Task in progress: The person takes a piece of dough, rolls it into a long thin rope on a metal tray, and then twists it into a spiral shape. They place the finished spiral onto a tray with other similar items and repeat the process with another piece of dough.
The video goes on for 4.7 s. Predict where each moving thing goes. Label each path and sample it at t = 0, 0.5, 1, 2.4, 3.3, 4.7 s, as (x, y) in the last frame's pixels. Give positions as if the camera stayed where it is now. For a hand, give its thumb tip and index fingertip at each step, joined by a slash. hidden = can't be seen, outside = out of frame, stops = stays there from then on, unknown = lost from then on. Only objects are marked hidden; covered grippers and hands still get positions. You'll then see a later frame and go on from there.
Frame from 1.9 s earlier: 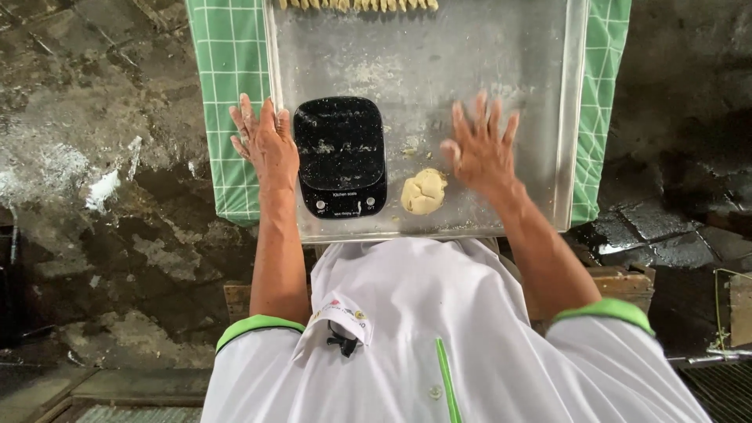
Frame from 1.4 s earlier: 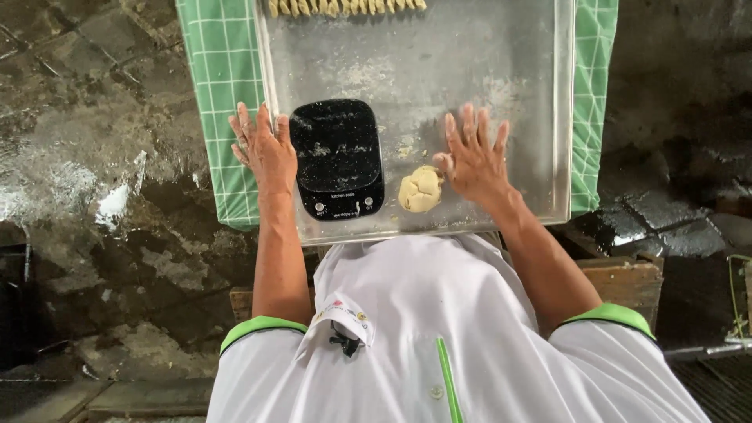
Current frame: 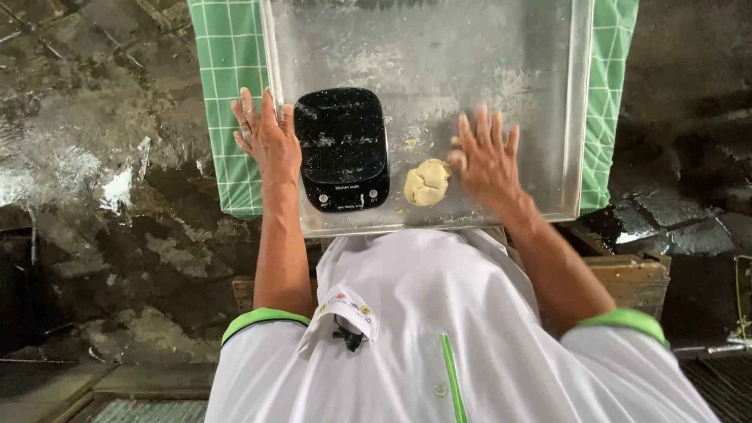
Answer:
thin dough rope: (490, 115) (489, 129) (487, 142) (490, 142) (496, 135) hidden
left hand: (286, 106)/(268, 90) (283, 105)/(258, 84) (471, 182)/(480, 150) (474, 172)/(485, 139) (492, 165)/(491, 121) (464, 143)/(480, 108)
right hand: (457, 150)/(464, 112) (467, 125)/(475, 86) (491, 170)/(497, 137) (631, 265)/(618, 266) (581, 148)/(583, 134) (481, 137)/(487, 99)

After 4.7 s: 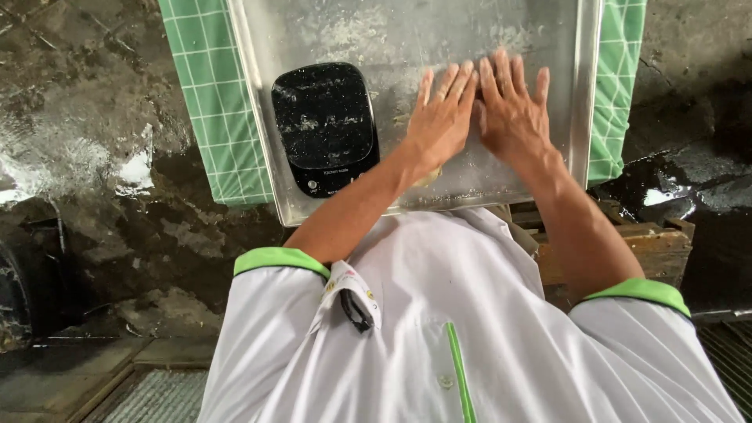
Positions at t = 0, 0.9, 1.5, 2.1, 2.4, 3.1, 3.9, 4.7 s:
thin dough rope: hidden (477, 100) (486, 100) (482, 110) (486, 70) (483, 83) (487, 72) (486, 87)
left hand: (458, 119)/(475, 78) (460, 138)/(470, 93) (451, 133)/(460, 95) (431, 150)/(442, 118) (443, 178)/(448, 150) (444, 136)/(461, 101) (454, 111)/(468, 65) (448, 132)/(460, 90)
right hand: (476, 112)/(481, 67) (468, 134)/(483, 91) (466, 131)/(478, 88) (465, 139)/(472, 100) (450, 44)/(459, 1) (471, 127)/(485, 87) (465, 102)/(480, 59) (469, 130)/(481, 89)

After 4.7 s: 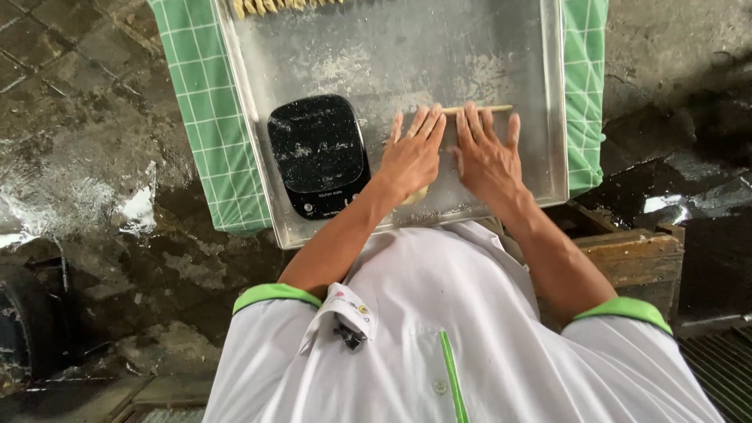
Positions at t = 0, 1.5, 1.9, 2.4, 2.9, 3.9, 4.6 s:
left hand: (434, 152)/(442, 113) (452, 157)/(463, 113) (448, 161)/(462, 119) (436, 151)/(451, 110) (441, 144)/(450, 104) (436, 154)/(440, 119) (374, 154)/(376, 124)
right hand: (453, 149)/(461, 112) (462, 156)/(482, 118) (466, 159)/(485, 122) (451, 154)/(459, 115) (449, 144)/(463, 102) (442, 157)/(463, 117) (496, 127)/(496, 121)

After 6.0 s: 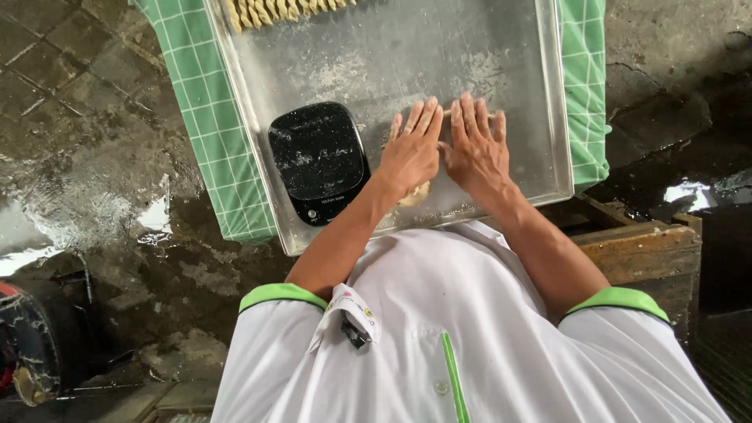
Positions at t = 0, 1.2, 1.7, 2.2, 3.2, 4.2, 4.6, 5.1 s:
thin dough rope: (449, 113) (429, 122) (443, 126) (446, 120) (433, 106) (421, 119) (416, 124) (410, 127)
left hand: (432, 150)/(440, 110) (405, 137)/(415, 110) (429, 132)/(441, 111) (443, 129)/(451, 125) (437, 101)/(437, 106) (421, 115)/(423, 115) (413, 109)/(416, 110) (404, 112)/(405, 115)
right hand: (440, 146)/(457, 105) (445, 134)/(445, 126) (452, 133)/(451, 129) (457, 126)/(453, 117) (423, 127)/(437, 109) (424, 121)/(427, 115) (423, 125)/(423, 122) (429, 125)/(423, 131)

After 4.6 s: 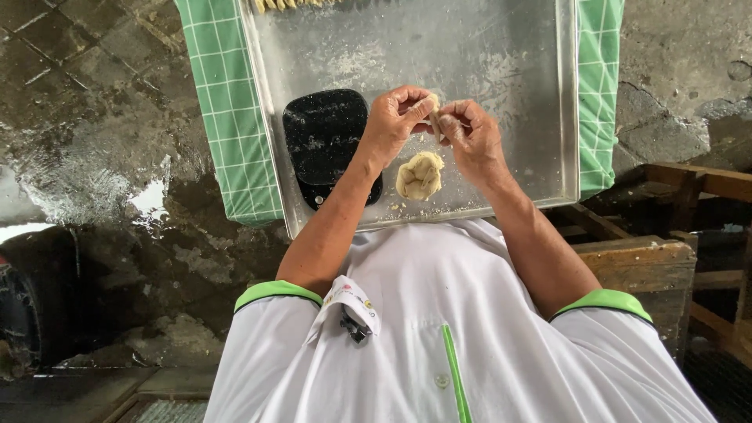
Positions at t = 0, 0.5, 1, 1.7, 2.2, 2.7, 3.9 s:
left hand: (434, 97)/(436, 100) (424, 101)/(425, 104) (420, 102)/(421, 106) (415, 111)/(419, 99) (424, 124)/(419, 105) (424, 121)/(419, 105) (421, 115)/(419, 101)
right hand: (441, 116)/(441, 114) (447, 116)/(442, 120) (429, 127)/(433, 113) (440, 122)/(435, 117) (441, 125)/(446, 121) (429, 133)/(429, 126) (445, 128)/(439, 124)

